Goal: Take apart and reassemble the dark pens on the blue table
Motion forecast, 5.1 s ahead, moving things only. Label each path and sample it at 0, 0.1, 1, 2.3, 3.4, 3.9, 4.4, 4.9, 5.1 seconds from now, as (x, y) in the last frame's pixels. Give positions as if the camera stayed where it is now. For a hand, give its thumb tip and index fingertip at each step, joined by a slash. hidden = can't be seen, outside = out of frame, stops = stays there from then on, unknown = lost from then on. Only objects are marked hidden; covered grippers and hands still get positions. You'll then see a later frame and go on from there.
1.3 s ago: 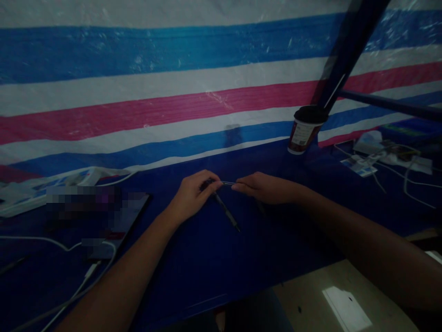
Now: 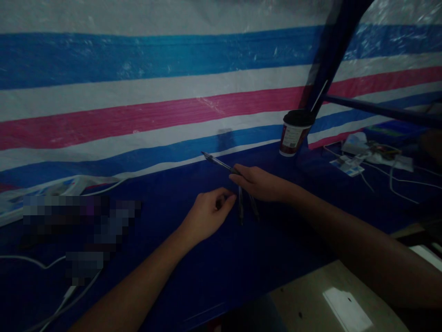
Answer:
dark pen: (223, 165) (222, 165) (221, 189) (218, 185) (216, 183) (220, 183) (230, 173) (224, 182) (219, 183)
left hand: (233, 196)/(234, 202) (216, 180)/(213, 177) (214, 190)/(212, 202) (211, 188)/(211, 200) (211, 187)/(213, 193) (217, 190)/(221, 199) (221, 191)/(228, 196) (218, 188)/(225, 193) (216, 186)/(221, 190)
right hand: (229, 178)/(237, 183) (230, 178)/(236, 183) (227, 185)/(239, 192) (229, 173)/(229, 164) (230, 174)/(234, 175) (231, 169)/(230, 166) (243, 150)/(243, 144) (231, 166)/(240, 173) (230, 177)/(225, 155)

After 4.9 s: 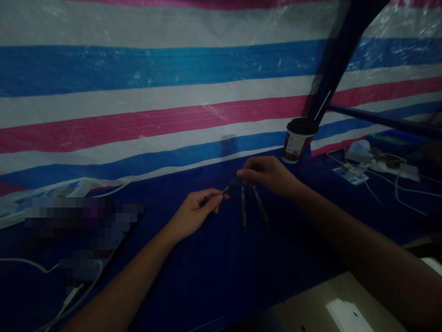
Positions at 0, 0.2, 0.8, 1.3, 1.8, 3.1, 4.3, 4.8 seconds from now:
dark pen: (227, 188) (222, 189) (217, 185) (214, 184) (222, 186) (222, 195) (208, 204) (208, 213)
left hand: (222, 195)/(228, 199) (220, 193)/(224, 196) (218, 194)/(220, 183) (211, 183)/(216, 187) (214, 185)/(216, 198) (222, 198)/(226, 193) (209, 180)/(203, 167) (208, 181)/(208, 177)
right hand: (236, 173)/(243, 180) (234, 185)/(229, 162) (233, 199)/(209, 194) (232, 200)/(209, 191) (231, 188)/(227, 185) (231, 189)/(245, 199) (217, 207)/(231, 220) (232, 189)/(245, 196)

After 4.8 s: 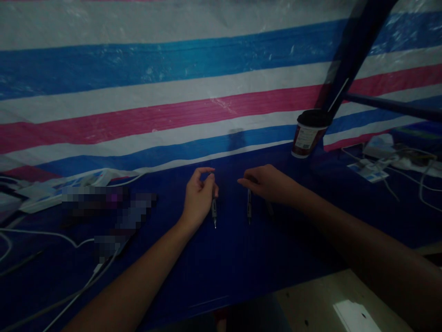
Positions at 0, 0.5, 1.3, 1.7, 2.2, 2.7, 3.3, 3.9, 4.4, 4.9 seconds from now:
dark pen: (249, 205) (248, 201) (232, 180) (232, 185) (231, 185) (231, 183) (229, 180) (231, 171) (228, 180) (229, 181)
left hand: (214, 173)/(214, 170) (217, 177)/(214, 175) (220, 181)/(217, 180) (229, 189)/(226, 186) (223, 189)/(222, 196) (222, 186)/(223, 196) (221, 184)/(223, 194) (222, 184)/(223, 185) (225, 186)/(228, 184) (226, 186)/(229, 182)
right hand: (238, 181)/(250, 189) (235, 198)/(254, 196) (241, 175)/(251, 188) (237, 182)/(247, 195) (238, 183)/(244, 190) (240, 191)/(242, 179) (240, 181)/(241, 168) (252, 151)/(253, 146) (242, 166)/(247, 170) (243, 175)/(249, 175)

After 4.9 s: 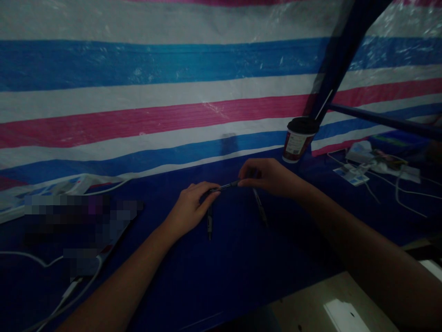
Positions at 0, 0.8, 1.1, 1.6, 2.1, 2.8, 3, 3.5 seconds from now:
dark pen: (222, 187) (221, 188) (222, 188) (219, 185) (220, 208) (220, 201) (217, 202) (222, 205)
left hand: (219, 192)/(222, 188) (219, 191)/(221, 186) (216, 192)/(220, 187) (215, 180)/(202, 163) (224, 188)/(214, 174) (219, 187)/(211, 167) (216, 186)/(212, 169) (223, 188)/(217, 173)
right hand: (236, 181)/(242, 181) (238, 187)/(241, 186) (235, 184)/(253, 197) (223, 201)/(238, 218) (214, 207)/(235, 219) (247, 203)/(261, 202) (248, 197)/(257, 200) (246, 195)/(256, 200)

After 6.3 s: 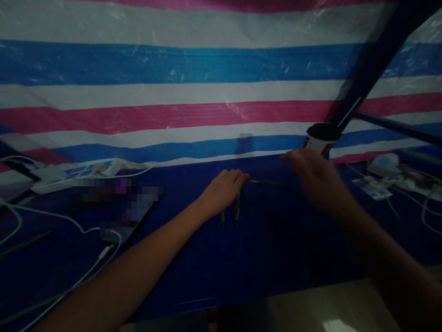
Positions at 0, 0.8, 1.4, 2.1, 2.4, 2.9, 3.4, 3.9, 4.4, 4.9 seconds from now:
dark pen: (257, 182) (244, 187) (242, 188) (244, 184) (244, 182) (246, 182) (244, 180) (246, 173) (244, 178) (244, 182)
left hand: (240, 182)/(248, 180) (247, 189)/(238, 188) (243, 191)/(234, 193) (242, 185)/(237, 186) (241, 184)/(239, 186) (240, 184)/(239, 185) (240, 184)/(239, 184) (239, 182)/(240, 181) (240, 182)/(241, 180) (242, 184)/(243, 182)

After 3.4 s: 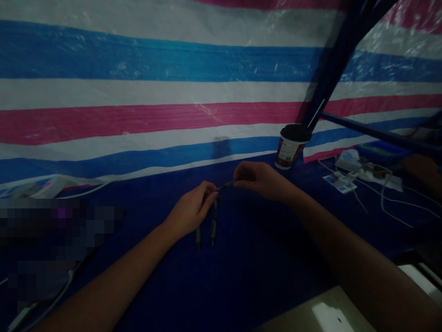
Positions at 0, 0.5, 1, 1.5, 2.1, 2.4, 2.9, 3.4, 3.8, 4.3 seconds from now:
dark pen: (220, 189) (221, 182) (220, 187) (220, 191) (223, 194) (223, 193) (223, 199) (227, 203) (227, 188) (226, 187)
left hand: (216, 194)/(216, 193) (215, 192)/(217, 191) (215, 192)/(218, 189) (218, 195)/(220, 191) (218, 196)/(221, 193) (218, 195)/(220, 191) (220, 196)/(222, 192) (223, 203)/(230, 201) (219, 195)/(226, 184) (217, 193)/(216, 192)
right hand: (233, 182)/(236, 181) (236, 168)/(237, 163) (229, 183)/(234, 183) (230, 181)/(241, 190) (227, 193)/(240, 205) (228, 201)/(234, 199) (225, 208)/(233, 214) (224, 209)/(214, 176) (224, 190)/(226, 158) (224, 186)/(223, 160)

